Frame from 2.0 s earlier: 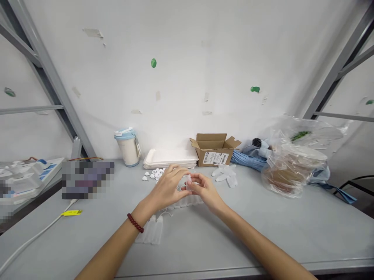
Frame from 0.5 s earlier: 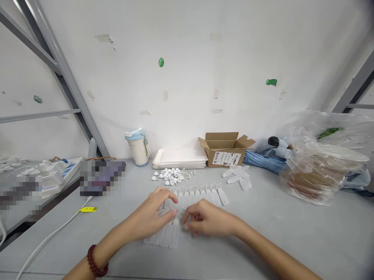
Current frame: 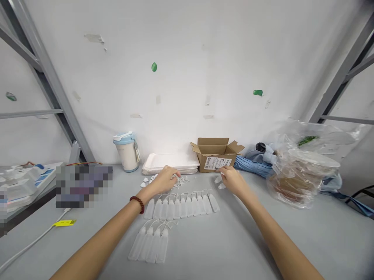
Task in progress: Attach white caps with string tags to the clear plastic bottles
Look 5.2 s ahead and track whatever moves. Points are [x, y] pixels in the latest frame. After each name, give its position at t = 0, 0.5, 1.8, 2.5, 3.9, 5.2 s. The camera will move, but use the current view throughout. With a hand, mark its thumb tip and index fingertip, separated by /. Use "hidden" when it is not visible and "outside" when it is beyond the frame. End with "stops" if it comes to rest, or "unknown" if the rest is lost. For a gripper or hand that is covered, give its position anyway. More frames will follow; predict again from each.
clear plastic bottle: hidden [221, 181] [185, 186] [187, 191] [186, 199] [171, 247]
white cap with string tag: hidden hidden [180, 182] [184, 186] [187, 191] [172, 233]
left hand: [176, 178]/[183, 179] [184, 178]/[192, 179] [182, 180]/[182, 181] [185, 184]/[185, 192] [188, 215]/[190, 187] [167, 264]/[173, 233]
right hand: [225, 174]/[218, 172] [225, 178]/[218, 177] [185, 191]/[184, 183] [184, 191]/[184, 186] [186, 194]/[188, 194] [183, 249]/[177, 254]

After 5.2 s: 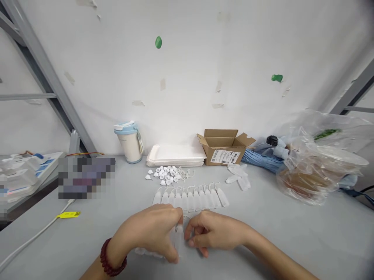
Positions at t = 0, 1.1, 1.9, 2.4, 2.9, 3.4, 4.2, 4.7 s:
clear plastic bottle: [179, 242] [180, 250] stops
clear plastic bottle: hidden [232, 170] [226, 177] [193, 186] [196, 190] stops
white cap with string tag: hidden hidden [163, 161] [183, 181] [188, 185] [188, 184] stops
left hand: [176, 259]/[181, 227] [181, 173]/[184, 170] [166, 163]/[165, 162] [186, 181]/[184, 190] [190, 182]/[184, 195] [189, 179]/[193, 181] [191, 185]/[196, 180] [190, 185]/[191, 179]
right hand: [192, 245]/[186, 249] [241, 176]/[231, 172] [233, 180]/[226, 175] [198, 189]/[193, 183] [198, 192]/[192, 188] [195, 194]/[189, 186] [196, 193]/[194, 180] [195, 192]/[192, 182]

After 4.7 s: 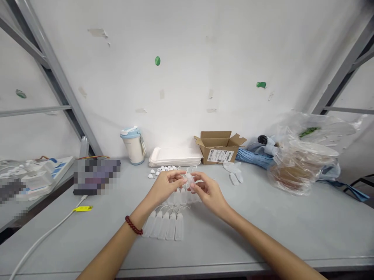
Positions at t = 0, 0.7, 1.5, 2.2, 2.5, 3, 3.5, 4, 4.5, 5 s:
clear plastic bottle: [191, 182] [190, 191] [189, 220] [188, 224] stops
clear plastic bottle: hidden hidden hidden hidden hidden hidden [231, 168] [229, 173] [210, 175] [199, 182]
white cap with string tag: [188, 177] [189, 184] hidden hidden [185, 213] stops
left hand: [187, 179]/[189, 174] [193, 199]/[192, 185] [192, 241]/[181, 225] [189, 240]/[181, 221] [190, 205]/[177, 201] [171, 178]/[179, 175] [184, 180]/[187, 178] [170, 171]/[175, 164] [169, 175]/[176, 167] [181, 181]/[190, 169]
right hand: [192, 184]/[189, 176] [192, 182]/[194, 182] [204, 216]/[199, 221] [198, 219]/[190, 223] [198, 202]/[191, 204] [230, 172]/[222, 170] [238, 175]/[233, 171] [231, 179]/[230, 176] [210, 176]/[209, 174] [198, 185]/[196, 182]

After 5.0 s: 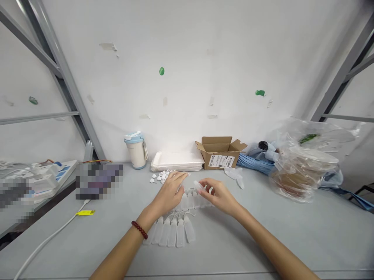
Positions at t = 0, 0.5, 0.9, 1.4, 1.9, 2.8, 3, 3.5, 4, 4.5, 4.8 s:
white cap with string tag: [188, 175] [193, 180] [195, 182] [196, 181] [196, 183] [195, 181] [195, 181] [199, 178] [197, 180] [192, 187] [194, 188]
left hand: [182, 186]/[191, 175] [186, 193]/[197, 181] [190, 199]/[201, 182] [189, 200]/[201, 183] [188, 198]/[200, 189] [192, 197]/[197, 179] [193, 201]/[197, 178] [194, 201]/[202, 189] [197, 196]/[199, 185] [195, 188]/[192, 202] [198, 190]/[202, 203]
right hand: [199, 190]/[198, 187] [197, 191]/[195, 185] [197, 191]/[195, 184] [199, 191]/[196, 180] [199, 192]/[195, 181] [197, 191]/[196, 183] [197, 190]/[195, 181] [201, 187]/[198, 178] [200, 189]/[198, 180] [196, 198]/[192, 187] [196, 197]/[190, 187]

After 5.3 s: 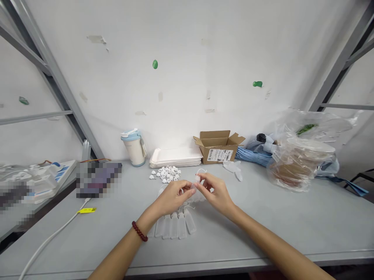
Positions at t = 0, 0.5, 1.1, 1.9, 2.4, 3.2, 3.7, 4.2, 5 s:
clear plastic bottle: [196, 185] [193, 189] [197, 211] [194, 224] stops
clear plastic bottle: hidden hidden hidden hidden hidden [231, 167] [236, 171] [233, 175] [224, 167]
white cap with string tag: [197, 180] [195, 183] [197, 199] hidden hidden [191, 212] stops
white cap with string tag: hidden hidden hidden hidden hidden hidden [171, 175] [166, 167] [168, 165]
left hand: [195, 189]/[196, 195] [196, 197]/[195, 174] [205, 228]/[201, 205] [202, 242]/[194, 220] [197, 211]/[194, 202] [171, 178]/[179, 176] [171, 175]/[173, 176] [169, 167]/[168, 167] [170, 166]/[171, 166]
right hand: [196, 184]/[195, 180] [193, 184]/[194, 185] [200, 205]/[207, 212] [201, 225]/[204, 226] [201, 222]/[204, 223] [231, 172]/[231, 173] [234, 174]/[234, 174] [230, 175]/[234, 177] [220, 167]/[216, 165]

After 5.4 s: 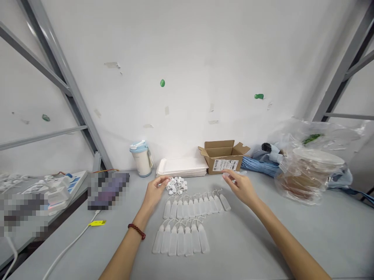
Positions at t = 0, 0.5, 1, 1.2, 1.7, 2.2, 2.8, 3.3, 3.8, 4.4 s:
clear plastic bottle: [228, 177] [217, 183] [203, 188] [204, 193] [202, 196] [200, 198] [201, 195] [204, 198] [205, 208] [212, 231]
white cap with string tag: [169, 180] [177, 182] [192, 189] [194, 193] [195, 195] [195, 195] [198, 191] hidden hidden [214, 218]
left hand: [170, 180]/[171, 179] [179, 182]/[178, 181] [193, 190]/[194, 191] [193, 191]/[195, 192] [196, 193]/[196, 195] [196, 196]/[196, 191] [198, 199]/[199, 190] [204, 211]/[207, 194] [208, 215]/[211, 201] [212, 242]/[216, 226]
right hand: [225, 176]/[221, 173] [219, 183]/[213, 176] [205, 192]/[203, 187] [204, 195]/[201, 190] [201, 200]/[199, 194] [199, 203]/[201, 198] [199, 202]/[198, 191] [200, 197]/[204, 194] [202, 200]/[208, 200] [219, 221]/[224, 225]

